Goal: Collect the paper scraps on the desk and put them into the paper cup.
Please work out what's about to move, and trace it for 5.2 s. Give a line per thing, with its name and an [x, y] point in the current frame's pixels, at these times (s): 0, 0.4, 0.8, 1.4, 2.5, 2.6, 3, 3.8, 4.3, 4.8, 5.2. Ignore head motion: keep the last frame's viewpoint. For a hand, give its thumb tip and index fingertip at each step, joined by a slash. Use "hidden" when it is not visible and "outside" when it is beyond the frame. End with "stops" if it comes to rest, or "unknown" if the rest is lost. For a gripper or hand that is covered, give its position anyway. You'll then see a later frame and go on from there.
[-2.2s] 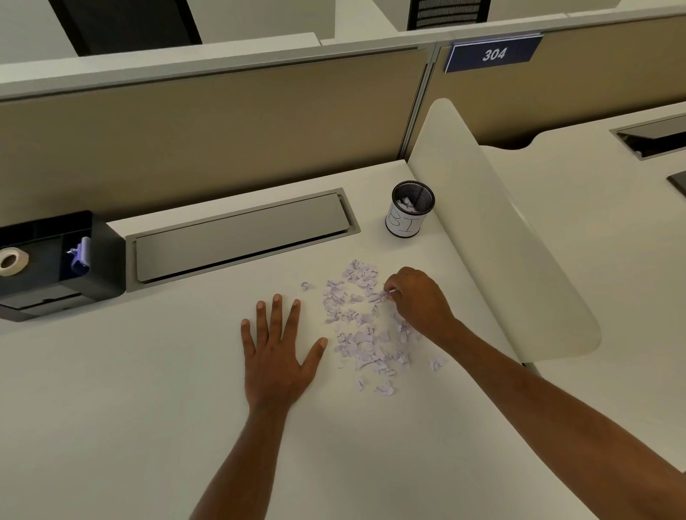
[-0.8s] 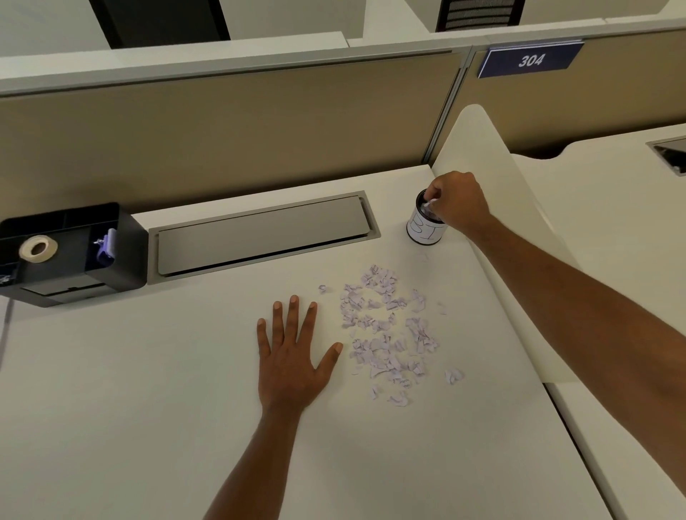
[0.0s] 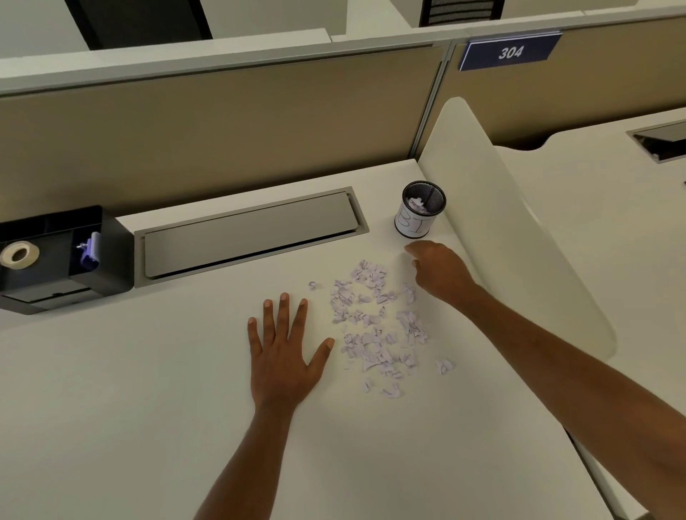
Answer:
bunch of pale purple paper scraps: [409, 324] [409, 324] [409, 324] [400, 334] [429, 287] [431, 276] [431, 197] [425, 191] hidden hidden hidden
bunch of pale purple paper scraps: [445, 367] [445, 367] [445, 367] [445, 367] [445, 367] [445, 367] [445, 367] [445, 367] [445, 367] [433, 356] [429, 371]
right hand: [424, 267]/[413, 257] [430, 320]/[407, 307] [456, 328]/[433, 303] [424, 348]/[398, 327] [429, 291]/[429, 283] [430, 276]/[431, 269] [431, 199]/[431, 192] [440, 190]/[426, 188] [449, 330]/[439, 314] [433, 372]/[430, 345] [418, 394]/[423, 355]

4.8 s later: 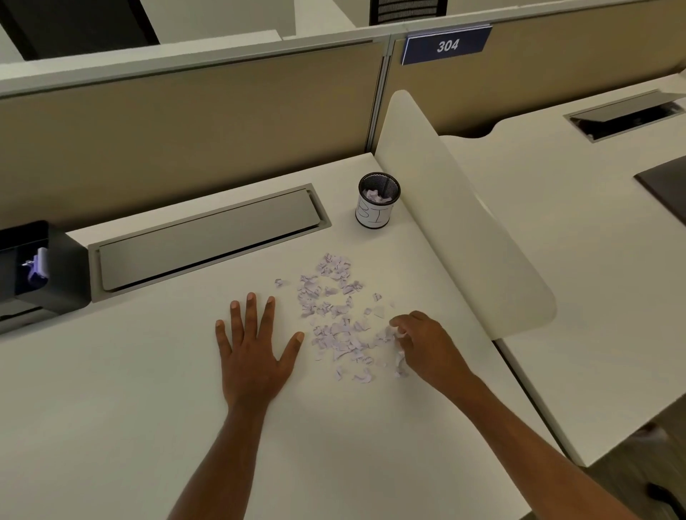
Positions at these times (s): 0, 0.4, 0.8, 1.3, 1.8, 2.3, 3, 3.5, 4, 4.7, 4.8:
bunch of pale purple paper scraps: [399, 338] [396, 352] [375, 346] [357, 341] [354, 335] [375, 307] [381, 182] [373, 189] hidden hidden hidden
right hand: [400, 354]/[396, 328] [389, 376]/[390, 338] [363, 397]/[376, 324] [350, 360]/[349, 311] [371, 345]/[355, 336] [378, 311]/[375, 307] [384, 186]/[383, 182] [380, 187]/[372, 183] [300, 263]/[293, 257] [315, 325]/[300, 302] [332, 327]/[305, 308]

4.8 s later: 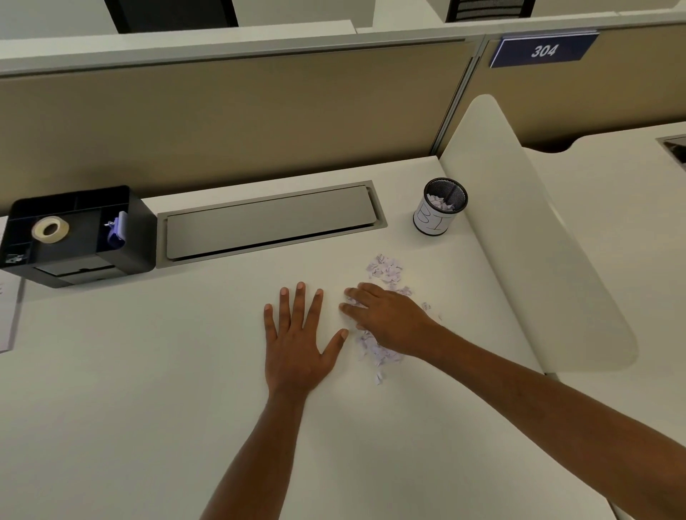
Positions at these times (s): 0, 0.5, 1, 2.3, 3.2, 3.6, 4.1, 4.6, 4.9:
bunch of pale purple paper scraps: [356, 303] [374, 317] [409, 282] [427, 196] hidden hidden hidden hidden hidden
bunch of pale purple paper scraps: [385, 269] [385, 269] [385, 269] [385, 269] [381, 272] [389, 284] [406, 280] [440, 222] [446, 191]
right hand: [375, 330]/[352, 306] [394, 321]/[376, 317] [413, 285]/[411, 277] [433, 196]/[421, 195] [389, 290]/[380, 275] [418, 298]/[392, 286] [413, 277]/[408, 273] [441, 225]/[440, 218] [455, 193]/[450, 188]

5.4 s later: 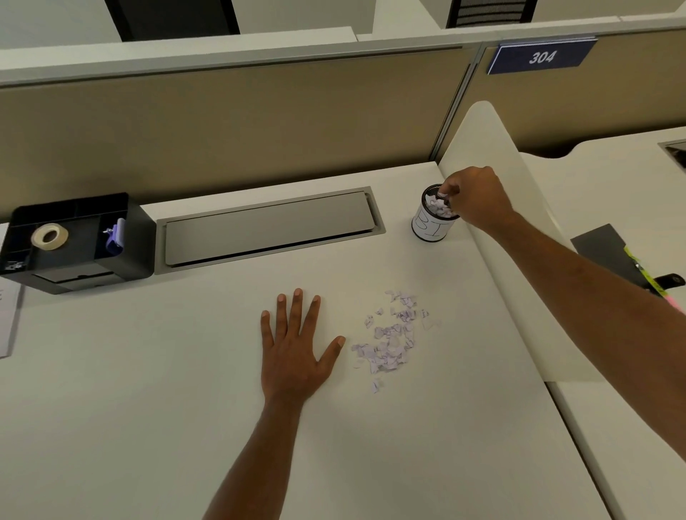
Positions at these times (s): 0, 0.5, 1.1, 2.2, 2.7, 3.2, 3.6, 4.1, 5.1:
bunch of pale purple paper scraps: [404, 307] [404, 307] [404, 307] [419, 323] [407, 334] [409, 330] [436, 277] [441, 198] hidden
right hand: [459, 196]/[445, 193] [460, 201]/[448, 196] [448, 210]/[438, 210] [431, 343]/[415, 304] [427, 350]/[410, 334] [428, 329]/[414, 328] [434, 277]/[436, 268] [445, 202]/[441, 194] [423, 306]/[415, 291]

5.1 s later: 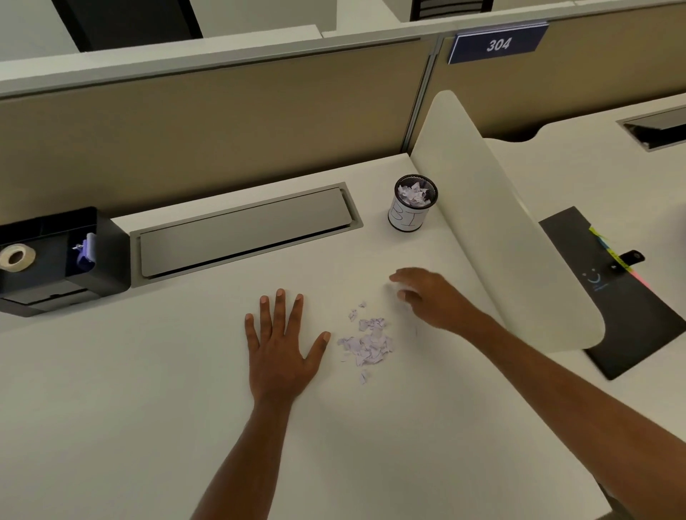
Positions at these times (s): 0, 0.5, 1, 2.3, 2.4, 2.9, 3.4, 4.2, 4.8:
pinch of pale purple paper scraps: [404, 312] [404, 316] [404, 318] [396, 331] [400, 326] [433, 263] [423, 191] hidden hidden
right hand: [404, 294]/[395, 281] [435, 340]/[411, 322] [434, 330]/[413, 324] [428, 348]/[411, 345] [421, 335]/[408, 333] [433, 264]/[434, 256] [430, 195]/[424, 184] [391, 278]/[390, 267] [362, 378]/[362, 332]

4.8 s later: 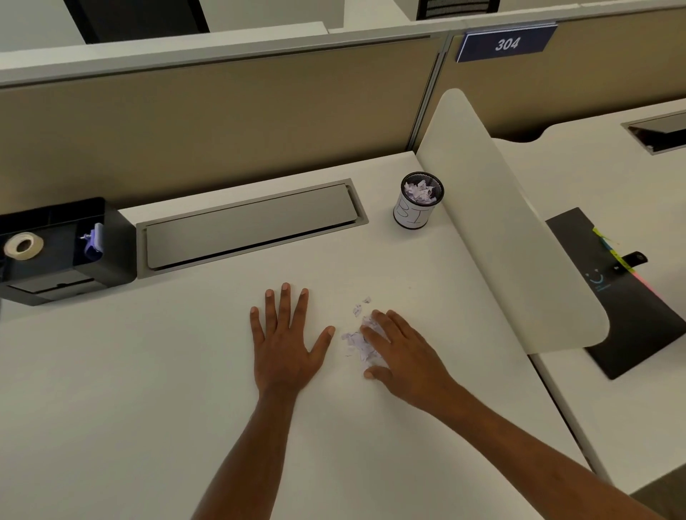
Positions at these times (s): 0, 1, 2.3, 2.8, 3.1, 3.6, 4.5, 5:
bunch of pale purple paper scraps: [372, 345] [420, 270] [412, 184] hidden hidden hidden hidden hidden
bunch of pale purple paper scraps: [359, 343] [359, 343] [359, 343] [364, 331] [352, 335] [378, 344] [376, 352] [379, 344]
right hand: [366, 372]/[366, 327] [420, 270]/[417, 264] [421, 184]/[407, 181] [378, 301]/[367, 297] [347, 342]/[349, 327] [379, 333]/[377, 325] [402, 383]/[376, 352] [390, 345]/[380, 344]

